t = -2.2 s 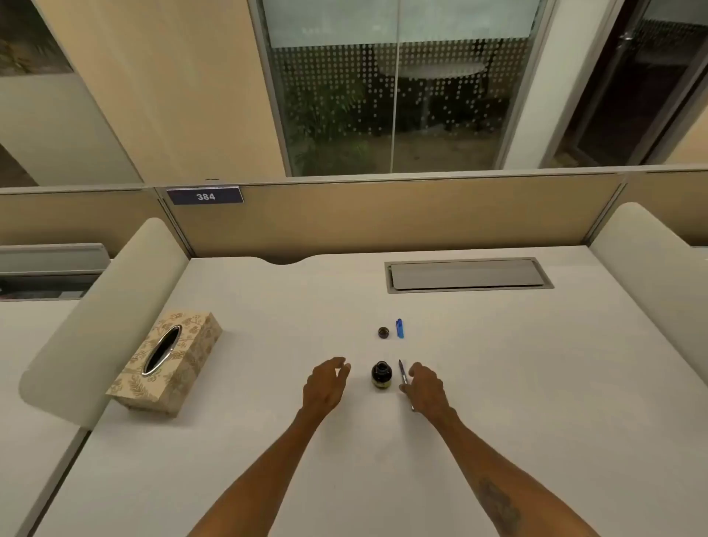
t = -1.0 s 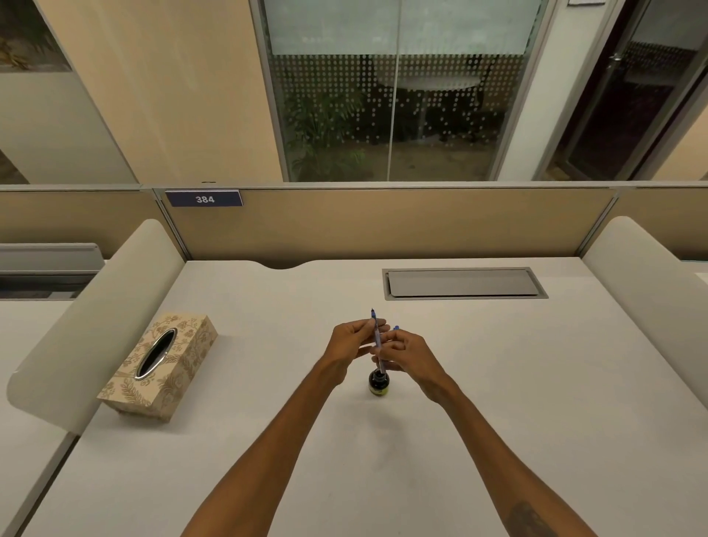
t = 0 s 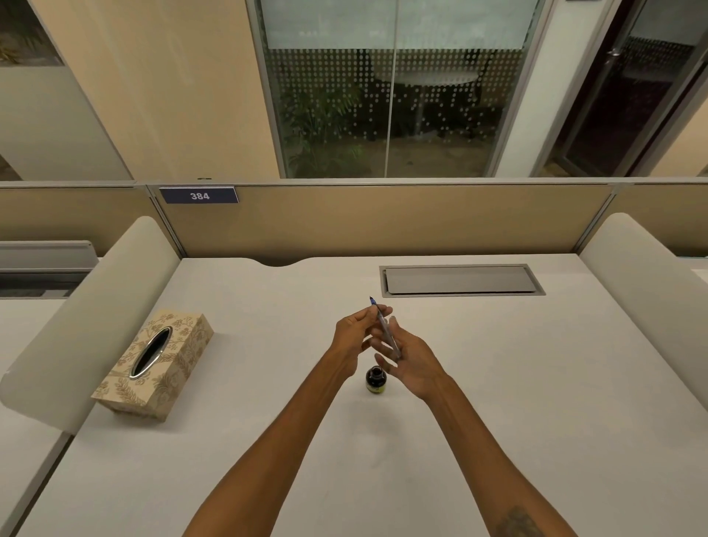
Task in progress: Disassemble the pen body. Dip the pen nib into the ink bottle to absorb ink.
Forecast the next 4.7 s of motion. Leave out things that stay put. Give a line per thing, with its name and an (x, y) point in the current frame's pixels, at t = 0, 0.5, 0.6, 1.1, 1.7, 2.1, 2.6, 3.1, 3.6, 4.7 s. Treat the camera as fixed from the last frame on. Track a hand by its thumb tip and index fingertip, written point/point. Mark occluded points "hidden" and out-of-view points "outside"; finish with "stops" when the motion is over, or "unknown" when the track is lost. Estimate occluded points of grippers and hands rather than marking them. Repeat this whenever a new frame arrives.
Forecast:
blue pen nib section with red-tipped converter: (378, 312) (377, 311) (376, 311) (377, 311) (372, 310) (379, 317) (397, 340) (394, 359) (387, 361) (382, 364)
silver-blue pen barrel: (391, 340) (392, 340) (390, 338) (390, 339) (394, 363) (414, 369) (439, 355) (429, 352) (414, 350) (403, 349)
left hand: (376, 309)/(389, 313) (373, 307)/(387, 310) (373, 307)/(387, 310) (372, 307)/(387, 310) (362, 301)/(377, 303) (368, 309)/(380, 306) (364, 345)/(363, 334) (375, 376)/(371, 354) (382, 372)/(380, 359) (381, 368)/(378, 364)
right hand: (389, 322)/(376, 327) (386, 322)/(377, 324) (388, 323)/(378, 324) (386, 323)/(375, 324) (393, 343)/(381, 344) (405, 332)/(393, 340) (424, 347)/(420, 348) (418, 352)/(414, 356) (401, 350)/(401, 354) (390, 352)/(390, 350)

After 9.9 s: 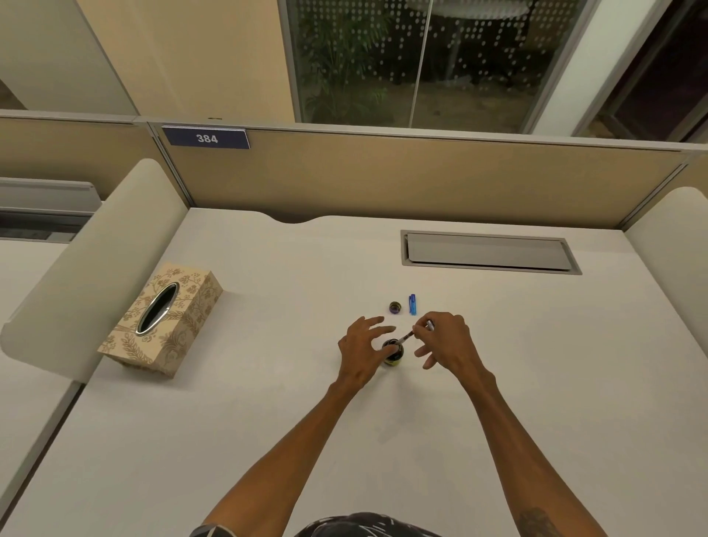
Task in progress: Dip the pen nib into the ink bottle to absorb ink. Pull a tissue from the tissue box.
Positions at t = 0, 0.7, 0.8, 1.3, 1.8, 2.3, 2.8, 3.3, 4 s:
blue pen nib section with red-tipped converter: (403, 339) (412, 342) (414, 342) (405, 301) (376, 306) (334, 306) (312, 320) (248, 327) (164, 341)
silver-blue pen barrel: (429, 324) (444, 333) (448, 334) (446, 359) (412, 365) (389, 337) (330, 312) (252, 317) (158, 326)
left hand: (394, 343)/(391, 327) (368, 338)/(370, 329) (369, 336)/(370, 330) (383, 319)/(386, 311) (372, 298)/(378, 289) (329, 293)/(337, 285) (305, 298)/(323, 303) (238, 308)/(259, 309) (161, 324)/(164, 319)
right hand: (417, 329)/(418, 330) (433, 335)/(429, 339) (438, 336)/(434, 339) (433, 325)/(420, 323) (397, 327)/(383, 323) (384, 292)/(368, 294) (321, 271)/(301, 274) (243, 278)/(222, 280) (174, 298)/(174, 303)

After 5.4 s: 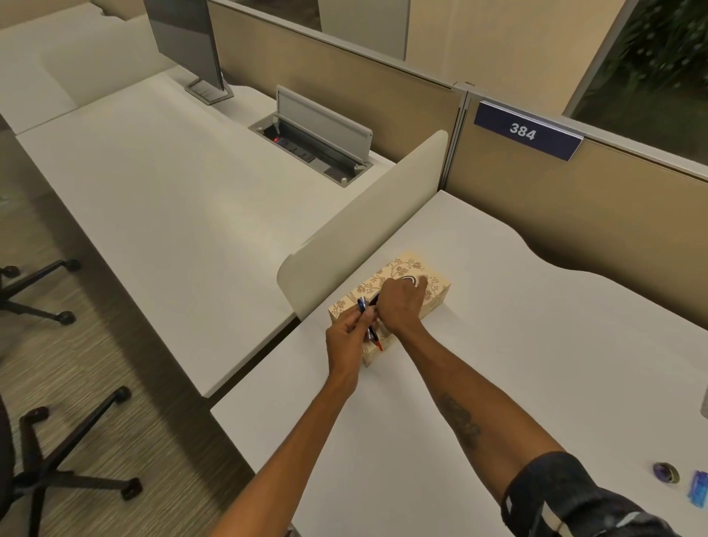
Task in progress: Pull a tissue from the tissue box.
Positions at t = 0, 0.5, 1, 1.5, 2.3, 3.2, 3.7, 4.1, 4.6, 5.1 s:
white tissue: hidden hidden hidden hidden hidden hidden hidden (378, 303) (392, 291) (394, 286)
right hand: (389, 295)/(385, 300) (387, 297)/(385, 298) (385, 300)/(385, 301) (389, 298)/(384, 300) (382, 302)/(384, 308) (378, 307)/(387, 314) (374, 307)/(386, 316) (397, 298)/(388, 299) (406, 282)/(400, 265) (412, 279)/(407, 285)

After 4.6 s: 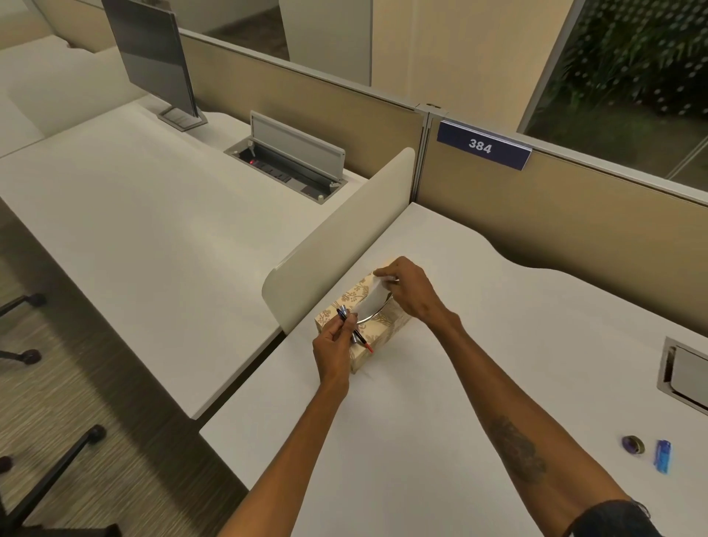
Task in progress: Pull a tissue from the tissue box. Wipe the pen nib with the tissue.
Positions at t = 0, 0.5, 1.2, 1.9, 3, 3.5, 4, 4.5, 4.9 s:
blue pen nib section with red-tipped converter: (355, 333) (356, 332) (383, 342) (528, 382) (681, 454) outside outside outside outside
silver-blue pen barrel: (344, 314) (346, 314) (377, 320) (524, 353) (694, 419) outside outside outside outside
white tissue: (374, 297) (375, 291) (415, 289) (559, 389) outside outside outside outside outside
left hand: (354, 319)/(352, 314) (357, 318)/(356, 316) (392, 326)/(389, 318) (541, 370)/(522, 345) outside/(697, 404) outside outside outside outside
right hand: (386, 287)/(379, 272) (392, 283)/(387, 289) (459, 286)/(458, 275) (578, 395)/(555, 382) outside outside outside outside outside

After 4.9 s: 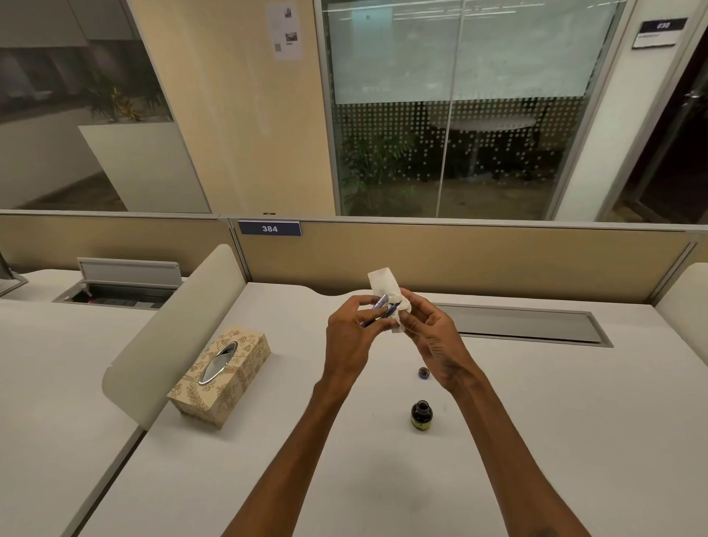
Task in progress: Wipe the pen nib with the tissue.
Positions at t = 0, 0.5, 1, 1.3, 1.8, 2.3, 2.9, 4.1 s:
blue pen nib section with red-tipped converter: (383, 316) (389, 310) (392, 308) (387, 309) (385, 310) (382, 313) (379, 316) (397, 305)
white tissue: (391, 295) (396, 293) (399, 293) (400, 290) (395, 293) (390, 296) (407, 302) (414, 305)
left hand: (392, 318)/(384, 299) (392, 318)/(389, 299) (391, 310)/(390, 313) (394, 309)/(392, 304) (392, 313)/(384, 303) (392, 316)/(385, 310) (382, 301)/(379, 295) (399, 309)/(391, 295)
right hand: (400, 313)/(397, 293) (404, 306)/(400, 296) (407, 302)/(402, 292) (406, 298)/(398, 295) (401, 298)/(396, 297) (398, 301)/(393, 300) (413, 310)/(410, 293) (412, 302)/(410, 294)

